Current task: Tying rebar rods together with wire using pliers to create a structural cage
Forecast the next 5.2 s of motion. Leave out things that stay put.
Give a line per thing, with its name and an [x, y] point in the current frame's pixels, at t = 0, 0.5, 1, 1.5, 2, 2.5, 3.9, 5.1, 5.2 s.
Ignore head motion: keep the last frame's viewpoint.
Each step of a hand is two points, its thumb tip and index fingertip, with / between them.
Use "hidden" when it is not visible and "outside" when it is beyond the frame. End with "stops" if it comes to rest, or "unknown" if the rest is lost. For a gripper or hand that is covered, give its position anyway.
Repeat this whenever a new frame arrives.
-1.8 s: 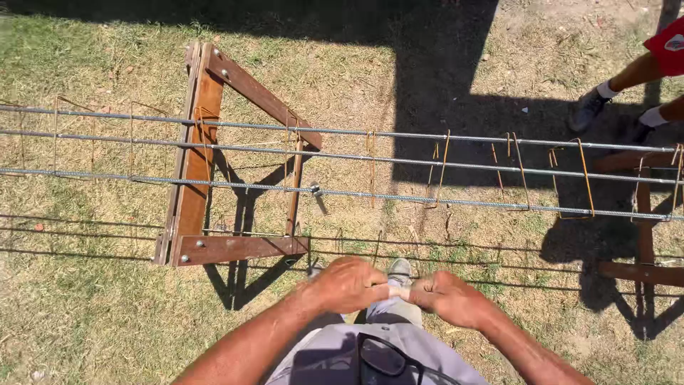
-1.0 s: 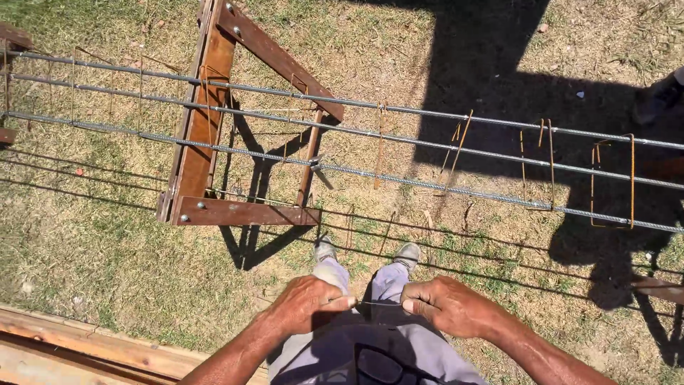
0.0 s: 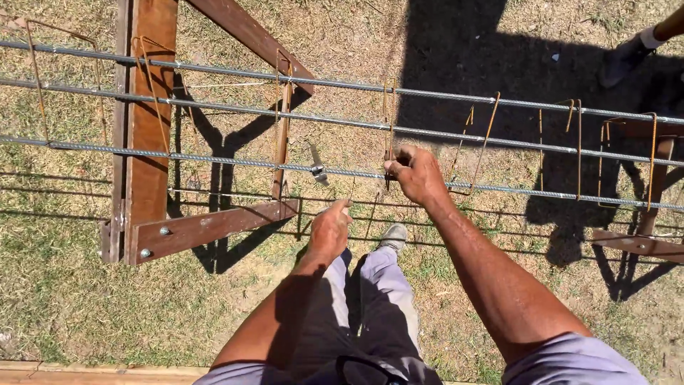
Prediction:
bundle of thin tie wire: [348, 205] [363, 192] [356, 190] [349, 189] [341, 187] [326, 188] [328, 192] [394, 181] [403, 173]
rusty rectangular wire stirrup: [389, 126] [381, 120] [379, 119] [379, 118] [379, 118] [359, 116] stops
left hand: [341, 219]/[350, 204] [361, 193]/[366, 179] [372, 182]/[370, 195] [373, 185]/[369, 197] [370, 189]/[367, 189] [365, 191]/[366, 186] [370, 193]/[366, 198] [378, 162]/[378, 174] [371, 163]/[371, 178]
right hand: [383, 160]/[387, 162] [374, 152]/[378, 149] [376, 153]/[382, 148] [375, 153]/[388, 149] [376, 187]/[384, 179] [372, 178]/[386, 180] [376, 179]/[383, 179] stops

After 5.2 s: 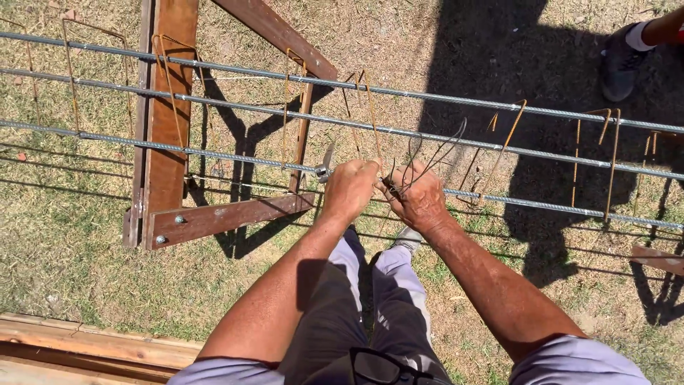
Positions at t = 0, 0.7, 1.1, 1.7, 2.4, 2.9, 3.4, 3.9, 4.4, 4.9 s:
long steel pincer pliers: [325, 165] [325, 165] [325, 165] [317, 149] [564, 240] [559, 193] [414, 259] [409, 254] [410, 252] [420, 257]
bundle of thin tie wire: [408, 178] [406, 180] [398, 194] [377, 188] [322, 244] [367, 221] [372, 222] stops
rusty rectangular wire stirrup: [364, 118] [369, 117] [383, 117] stops
left hand: [374, 166]/[375, 181] [378, 167]/[380, 187] [383, 162]/[384, 180] [377, 210]/[364, 158] [317, 252]/[323, 235] [371, 191]/[372, 195] [379, 204]/[381, 204] [385, 208]/[385, 207] stops
right hand: [385, 185]/[391, 186] [388, 190]/[391, 185] [383, 188]/[386, 184] [302, 205]/[294, 172] [352, 285]/[413, 203] [513, 261]/[496, 238] [416, 297]/[407, 267] [405, 286]/[413, 265] [408, 286]/[402, 271] [411, 290]/[407, 284]

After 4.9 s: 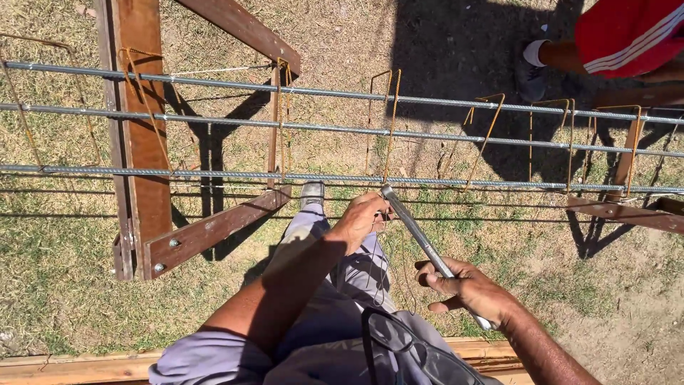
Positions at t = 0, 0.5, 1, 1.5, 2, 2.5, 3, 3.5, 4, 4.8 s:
long steel pincer pliers: [427, 248] [413, 245] [416, 244] [413, 243] [407, 248] [411, 244] [404, 247] [404, 246] [397, 248] [386, 234]
bundle of thin tie wire: [383, 219] [374, 239] [375, 244] [379, 253] [384, 261] [389, 261] [386, 264] [394, 264] [380, 269] [378, 282]
left hand: [387, 204]/[393, 203] [408, 211]/[402, 208] [406, 209]/[400, 211] [407, 207]/[400, 213] [387, 221]/[398, 214] [405, 202]/[395, 215] [408, 194]/[387, 205] [421, 216]/[391, 214] [412, 215]/[387, 218] [399, 215]/[389, 216]
right hand: [426, 280]/[419, 274] [426, 259]/[446, 286] [426, 258]/[450, 286] [418, 266]/[420, 275] [399, 271]/[422, 290] [428, 297]/[430, 265] [410, 284]/[402, 242] [413, 275]/[408, 239] [394, 264]/[402, 237] [390, 271]/[395, 256]

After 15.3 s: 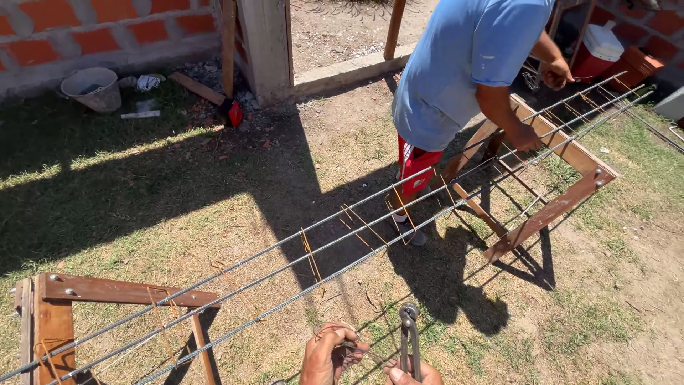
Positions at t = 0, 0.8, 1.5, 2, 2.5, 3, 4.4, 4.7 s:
long steel pincer pliers: hidden [429, 352] [414, 357] [422, 362] [433, 353] [429, 362] outside outside
bundle of thin tie wire: [344, 344] [365, 345] [369, 337] [354, 316] [360, 293] [361, 295] [364, 321] [370, 327]
left hand: [341, 331]/[350, 334] [379, 335]/[375, 338] [376, 359]/[388, 326] [370, 327]/[373, 325] [375, 300]/[378, 296] [372, 300]/[379, 299] [378, 342]/[378, 337] [384, 350]/[385, 341]

